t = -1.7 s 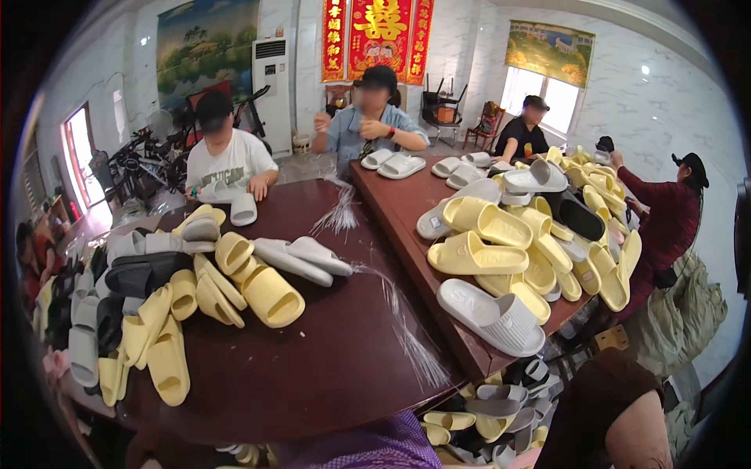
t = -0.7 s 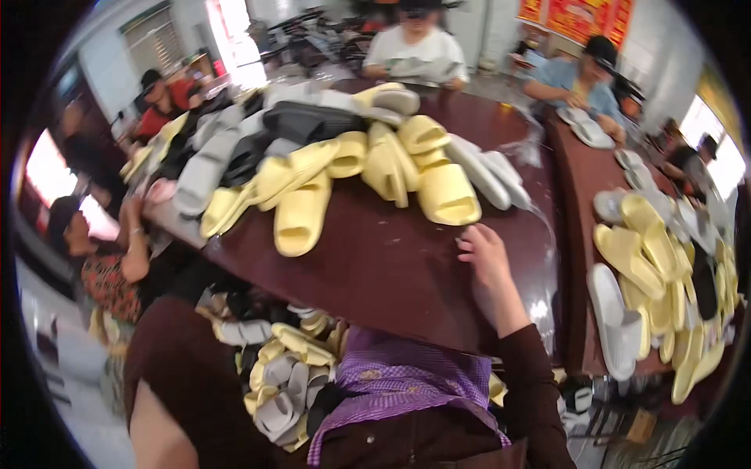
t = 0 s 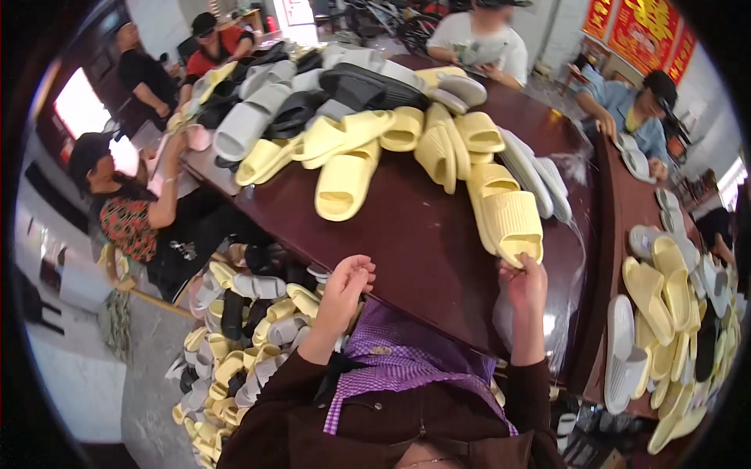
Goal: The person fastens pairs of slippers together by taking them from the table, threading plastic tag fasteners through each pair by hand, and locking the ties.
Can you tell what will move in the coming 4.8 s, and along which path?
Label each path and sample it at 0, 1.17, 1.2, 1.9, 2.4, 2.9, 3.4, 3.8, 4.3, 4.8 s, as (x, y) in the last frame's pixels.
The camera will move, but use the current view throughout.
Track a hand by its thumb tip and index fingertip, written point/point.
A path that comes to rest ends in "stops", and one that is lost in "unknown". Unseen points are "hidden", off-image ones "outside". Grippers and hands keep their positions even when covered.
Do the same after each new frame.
yellow slipper: (513, 225) (479, 285) (477, 288) (516, 304) (489, 263) (489, 263) (489, 262) (491, 262) (500, 262) (491, 266)
yellow slipper: (492, 193) (453, 217) (446, 223) (394, 230) (432, 250) stops
clear plastic tag fastener: hidden hidden hidden hidden hidden hidden (580, 279) (598, 278) (596, 296) (523, 306)
left hand: (363, 270)/(369, 262) (444, 233)/(445, 220) (427, 218)/(435, 214) (349, 176)/(361, 176) (408, 205)/(406, 193) (439, 297)/(446, 278) (450, 316)/(458, 299) (459, 315)/(470, 297) (461, 307)/(472, 285) (501, 312)/(513, 296)
right hand: (525, 254)/(520, 245) (501, 325)/(493, 310) (499, 326)/(494, 309) (576, 321)/(576, 304) (587, 247)/(593, 247) (583, 276)/(585, 277) (593, 271)/(592, 273) (613, 264)/(613, 265) (620, 268)/(618, 268) (531, 320)/(532, 317)

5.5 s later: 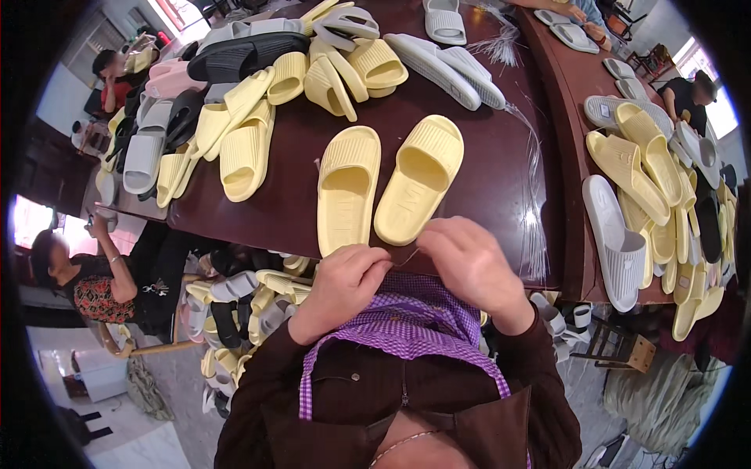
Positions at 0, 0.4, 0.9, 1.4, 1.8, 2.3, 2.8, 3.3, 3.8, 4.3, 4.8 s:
yellow slipper: (419, 179) (419, 179) (419, 179) (419, 179) (419, 179) (419, 179) (419, 179) (419, 179) (411, 221) (418, 225) (417, 224)
yellow slipper: (347, 191) (347, 191) (347, 191) (347, 191) (347, 191) (347, 191) (347, 191) (347, 191) (364, 214) (379, 212) (380, 209)
clear plastic tag fastener: (406, 259) (387, 255) (417, 186) (427, 156) (390, 188) (386, 189) (385, 170) (393, 125) (424, 133) stops
left hand: (384, 265)/(385, 257) (373, 271)/(372, 269) (401, 211)/(391, 216) (402, 199)/(395, 201) (363, 213)/(357, 221) (357, 197)/(352, 196) (366, 177)/(365, 173) (365, 182)/(365, 179) (418, 136)/(418, 127) (419, 132)/(421, 133) (420, 131)/(422, 132)
right hand: (439, 249)/(428, 240) (415, 241)/(410, 236) (442, 169)/(436, 162) (456, 126)/(462, 129) (437, 128)/(438, 126) (436, 135)/(438, 133) (407, 115)/(406, 112) (410, 113)/(410, 111) (428, 131)/(425, 129) (438, 135)/(434, 130) (433, 143)/(433, 138)

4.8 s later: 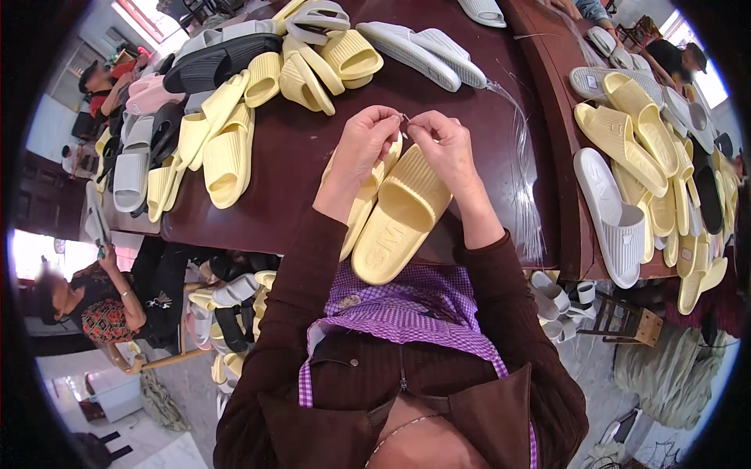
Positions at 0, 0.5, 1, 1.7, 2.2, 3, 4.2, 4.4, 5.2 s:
yellow slipper: (401, 215) (395, 215) (387, 215) (388, 214) (390, 218) (425, 207) (687, 146) (679, 126) (652, 160)
yellow slipper: (364, 202) (362, 204) (361, 203) (360, 203) (361, 204) (358, 193) (657, 129) (657, 121) (614, 147)
light gray slipper: (410, 55) (410, 55) (410, 55) (410, 55) (410, 55) (410, 55) (410, 55) (410, 55) (417, 72)
left hand: (398, 119)/(401, 120) (400, 121)/(400, 121) (399, 121)/(401, 120) (399, 121)/(402, 123) (403, 126)/(404, 126) (323, 199)/(321, 186) (365, 212)/(371, 204) (364, 211)/(369, 202) (356, 204)/(363, 195)

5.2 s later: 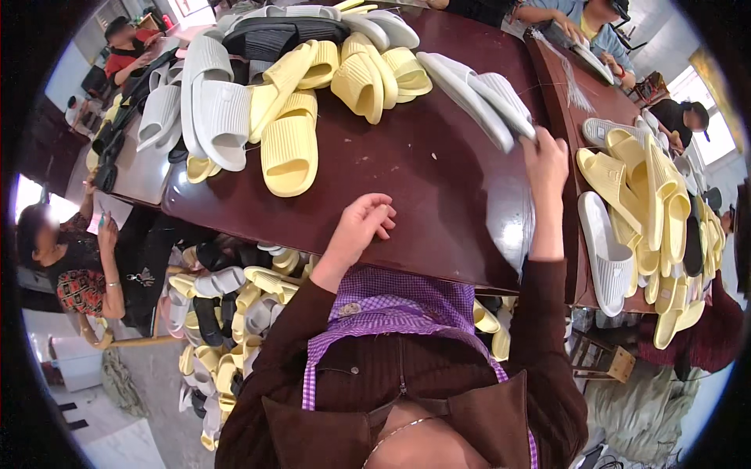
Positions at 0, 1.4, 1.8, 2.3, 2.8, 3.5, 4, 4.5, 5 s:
light gray slipper: (465, 101) (287, 187) (278, 228) (353, 207) (356, 201) stops
light gray slipper: (503, 104) (404, 183) (482, 205) (417, 207) (422, 211) stops
clear plastic tag fastener: hidden hidden hidden hidden hidden hidden hidden (542, 68) (469, 131)
left hand: (384, 210)/(390, 202) (228, 218)/(230, 201) (203, 212)/(208, 199) (337, 157)/(328, 136) (397, 239)/(397, 205) (401, 230)/(397, 192) (402, 233)/(398, 193) (399, 218)/(391, 184) (463, 160)/(458, 151)
right hand: (526, 139)/(534, 130) (486, 184)/(476, 166) (538, 146)/(531, 134) (444, 150)/(441, 136) (542, 132)/(548, 128) (536, 125)/(544, 133) (535, 123)/(538, 126) (557, 89)/(554, 86) (469, 146)/(467, 139)

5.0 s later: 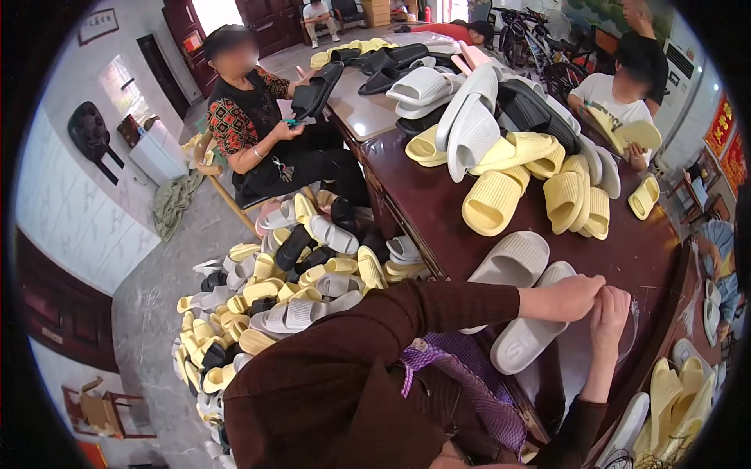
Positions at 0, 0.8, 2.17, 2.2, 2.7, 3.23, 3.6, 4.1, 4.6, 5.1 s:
clear plastic tag fastener: (609, 284) (547, 240) (469, 255) (467, 257) (475, 277) (521, 301) (493, 360) (511, 319) (527, 303) (520, 297)
left hand: (591, 301)/(592, 293) (554, 267)/(550, 264) (509, 326)/(521, 318) (509, 326)/(520, 318) (477, 351)/(481, 348) (478, 345)/(478, 348) (467, 340)/(467, 344) (493, 311)/(488, 315) (516, 297)/(511, 297) (511, 296)/(507, 292)
right hand: (601, 295)/(604, 288) (635, 299)/(640, 284) (529, 348)/(537, 340) (524, 349)/(533, 342) (497, 371)/(504, 365) (505, 373)/(511, 366) (511, 381)/(518, 376) (537, 332)/(539, 327) (589, 295)/(587, 306) (586, 268)/(585, 270)

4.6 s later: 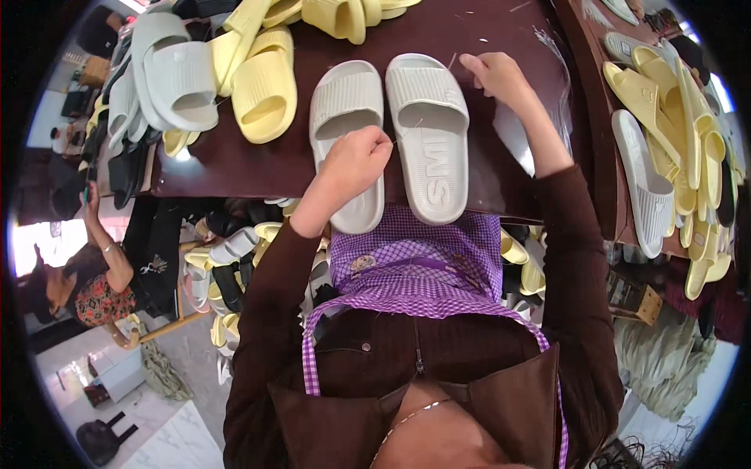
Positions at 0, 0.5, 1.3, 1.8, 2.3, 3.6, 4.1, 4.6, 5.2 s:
clear plastic tag fastener: (405, 131) (391, 134) (396, 119) (396, 126) (388, 119) (394, 48) (383, 53) stops
left hand: (384, 142)/(381, 145) (377, 148)/(372, 146) (367, 166)/(359, 164) (370, 151)/(372, 141) (355, 126)/(357, 117) (383, 55)/(384, 54) (369, 50)/(372, 54) stops
right hand: (463, 62)/(472, 73) (432, 41)/(434, 44) (438, 52)/(439, 50) (444, 52)/(443, 48) (430, 50)/(429, 45) (411, 43)/(408, 41) (401, 59)/(398, 59) stops

